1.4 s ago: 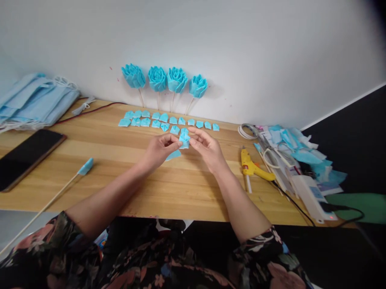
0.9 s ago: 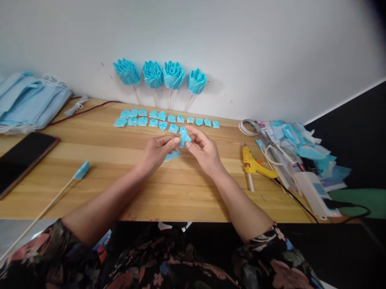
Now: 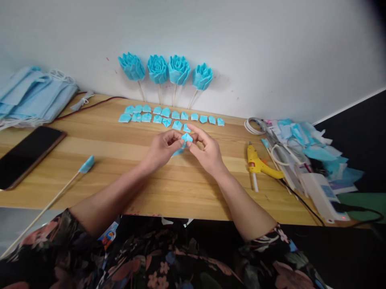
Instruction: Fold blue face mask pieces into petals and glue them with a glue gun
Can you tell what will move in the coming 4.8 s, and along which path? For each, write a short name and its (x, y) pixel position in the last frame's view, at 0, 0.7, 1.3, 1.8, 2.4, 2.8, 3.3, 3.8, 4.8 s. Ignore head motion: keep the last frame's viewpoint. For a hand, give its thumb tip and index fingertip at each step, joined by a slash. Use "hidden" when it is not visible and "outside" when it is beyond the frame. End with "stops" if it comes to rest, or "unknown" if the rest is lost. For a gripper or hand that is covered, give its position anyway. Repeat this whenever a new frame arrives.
left hand: (186, 141)/(182, 145) (179, 129)/(181, 136) (187, 144)/(182, 148) (188, 146)/(185, 148) (186, 138)/(186, 138) (189, 147)/(183, 150) (186, 144)/(181, 147) (185, 138)/(180, 142) (190, 144)/(183, 147)
right hand: (188, 143)/(185, 125) (190, 140)/(189, 124) (195, 134)/(189, 124) (189, 140)/(187, 128) (195, 134)/(194, 122) (195, 134)/(193, 122) (207, 127)/(202, 121) (209, 125)/(204, 145) (190, 137)/(192, 146)

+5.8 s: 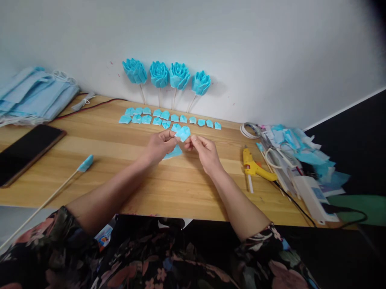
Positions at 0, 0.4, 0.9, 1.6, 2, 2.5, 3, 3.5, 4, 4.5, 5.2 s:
folded blue mask petal: (183, 134) (186, 135) (191, 141) (187, 139) (188, 144) (193, 146) (191, 144) (191, 143) (188, 135) stops
left hand: (183, 139)/(176, 143) (185, 141)/(179, 144) (187, 147)/(181, 150) (185, 144)/(180, 147) (188, 147)/(182, 151) (189, 151)/(183, 154) (189, 149)/(182, 151) (190, 149)/(183, 151) (187, 141)/(180, 144) stops
right hand: (192, 136)/(186, 144) (195, 134)/(190, 143) (186, 142)/(185, 129) (215, 125)/(209, 131) (191, 137)/(189, 130) (197, 132)/(193, 124) (201, 131)/(194, 135) (203, 130)/(194, 129) (188, 141)/(187, 126) (191, 138)/(191, 123) (192, 137)/(194, 122)

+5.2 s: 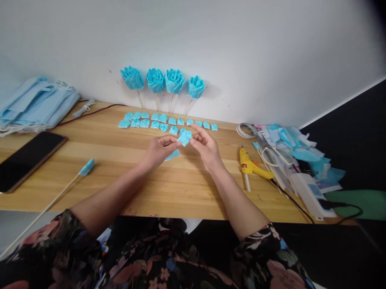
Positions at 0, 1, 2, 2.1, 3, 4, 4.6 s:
left hand: (183, 143)/(180, 146) (180, 139)/(177, 144) (179, 138)/(174, 148) (177, 137)/(174, 146) (175, 136)/(172, 142) (175, 136)/(173, 139) (182, 143)/(179, 146)
right hand: (189, 139)/(190, 124) (198, 131)/(191, 127) (188, 141)/(183, 136) (194, 137)/(188, 129) (188, 140)/(189, 147) (196, 131)/(190, 132) (188, 139)/(187, 143)

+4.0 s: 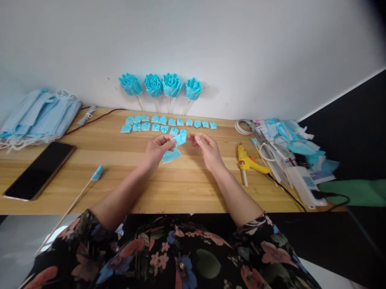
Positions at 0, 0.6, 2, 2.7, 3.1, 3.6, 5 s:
folded blue mask petal: (180, 139) (185, 147) (186, 146) (183, 139) (185, 139) (181, 140) (184, 143)
left hand: (176, 141)/(174, 143) (183, 146)/(180, 149) (185, 149)/(182, 149) (180, 143)/(175, 146) (177, 141)/(176, 147) (180, 145)/(173, 149) (184, 149)/(177, 152)
right hand: (196, 135)/(190, 135) (188, 142)/(187, 146) (189, 143)/(188, 133) (198, 134)/(192, 131) (187, 143)/(191, 149) (191, 139)/(187, 146) (189, 141)/(188, 147)

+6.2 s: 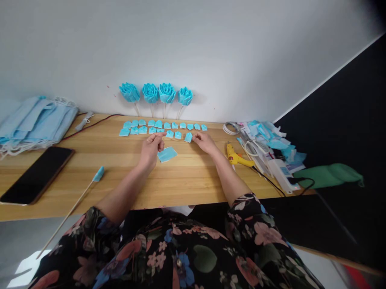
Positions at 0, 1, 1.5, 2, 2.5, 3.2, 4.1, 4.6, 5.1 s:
blue and white rectangular mask piece: (167, 154) (164, 156) (176, 141) (174, 143) stops
yellow glue gun: (233, 156) (233, 156) (233, 156) (234, 156) (241, 139) (223, 146) (220, 147) stops
left hand: (163, 134)/(166, 135) (163, 135)/(166, 135) (170, 132)/(176, 137) (174, 141)/(172, 138) (173, 141)/(172, 138) (175, 141)/(174, 140) (171, 138)/(169, 141) (171, 139)/(168, 141) (172, 138)/(171, 142)
right hand: (193, 138)/(193, 141) (171, 157)/(170, 158) (180, 137)/(181, 142) (240, 161)/(236, 153) (239, 152)/(234, 149) (232, 150)/(224, 154) (181, 143)/(178, 137) (184, 144)/(179, 139) (182, 147)/(179, 146)

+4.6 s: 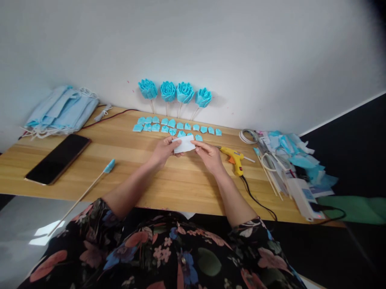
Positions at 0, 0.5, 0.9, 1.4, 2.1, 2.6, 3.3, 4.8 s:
blue and white rectangular mask piece: (185, 144) (185, 146) (185, 145) (189, 149) (189, 147) (191, 144) (198, 143) (194, 141)
left hand: (182, 141)/(180, 142) (184, 140)/(183, 144) (178, 135)/(179, 141) (184, 145)/(185, 134) (183, 143)/(182, 146) (183, 145)/(189, 144) (185, 144)/(187, 143) (185, 141)/(185, 141)
right hand: (195, 148)/(191, 142) (193, 150)/(190, 149) (194, 150)/(191, 148) (199, 145)/(198, 132) (200, 145)/(197, 141) (191, 147)/(187, 153) (194, 146)/(192, 148) (192, 148)/(191, 155)

